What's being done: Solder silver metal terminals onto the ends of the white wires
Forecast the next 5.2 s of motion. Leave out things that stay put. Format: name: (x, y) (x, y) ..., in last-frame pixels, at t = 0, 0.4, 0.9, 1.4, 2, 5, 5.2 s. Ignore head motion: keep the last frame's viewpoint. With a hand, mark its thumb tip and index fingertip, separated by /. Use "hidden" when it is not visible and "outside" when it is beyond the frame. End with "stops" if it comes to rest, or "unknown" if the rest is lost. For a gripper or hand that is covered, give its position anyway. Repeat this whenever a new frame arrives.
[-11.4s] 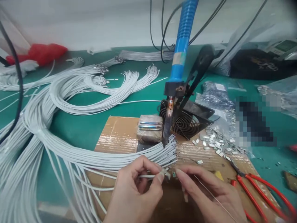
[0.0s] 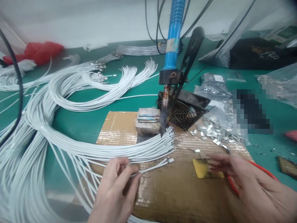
white wire: (149, 169) (160, 163) stops
white wire: hidden (150, 168) (148, 189) (140, 185) (172, 183) (144, 180) (142, 178)
small silver terminal: (197, 151) (193, 151) (189, 171) (166, 178) (190, 174) hidden (173, 167)
thin solder wire: (274, 198) (247, 188) (232, 191) (207, 199) (228, 191) hidden (209, 184)
left hand: (133, 172)/(139, 174) (134, 171)/(139, 172) (163, 187)/(165, 195) (163, 167)/(159, 185) (163, 185)/(173, 195) (167, 168)/(158, 175) (165, 165)/(158, 172)
right hand: (229, 156)/(215, 159) (194, 149)/(197, 154) (185, 166)/(187, 174) (165, 176)/(161, 171) (183, 169)/(181, 165) unknown

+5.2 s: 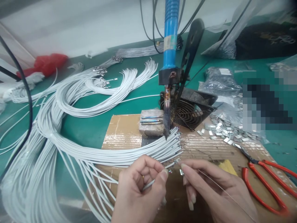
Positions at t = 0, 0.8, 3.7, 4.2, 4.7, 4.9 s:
white wire: (148, 185) (150, 181) (150, 152) (149, 149) stops
small silver terminal: (181, 172) (174, 174) (168, 144) (168, 142) stops
thin solder wire: (224, 191) (216, 188) hidden hidden (202, 166) (202, 166)
left hand: (172, 170)/(165, 177) (172, 173)/(165, 179) (164, 144)/(162, 148) (166, 142)/(161, 145) stops
right hand: (178, 165)/(177, 169) (172, 171)/(173, 180) unknown

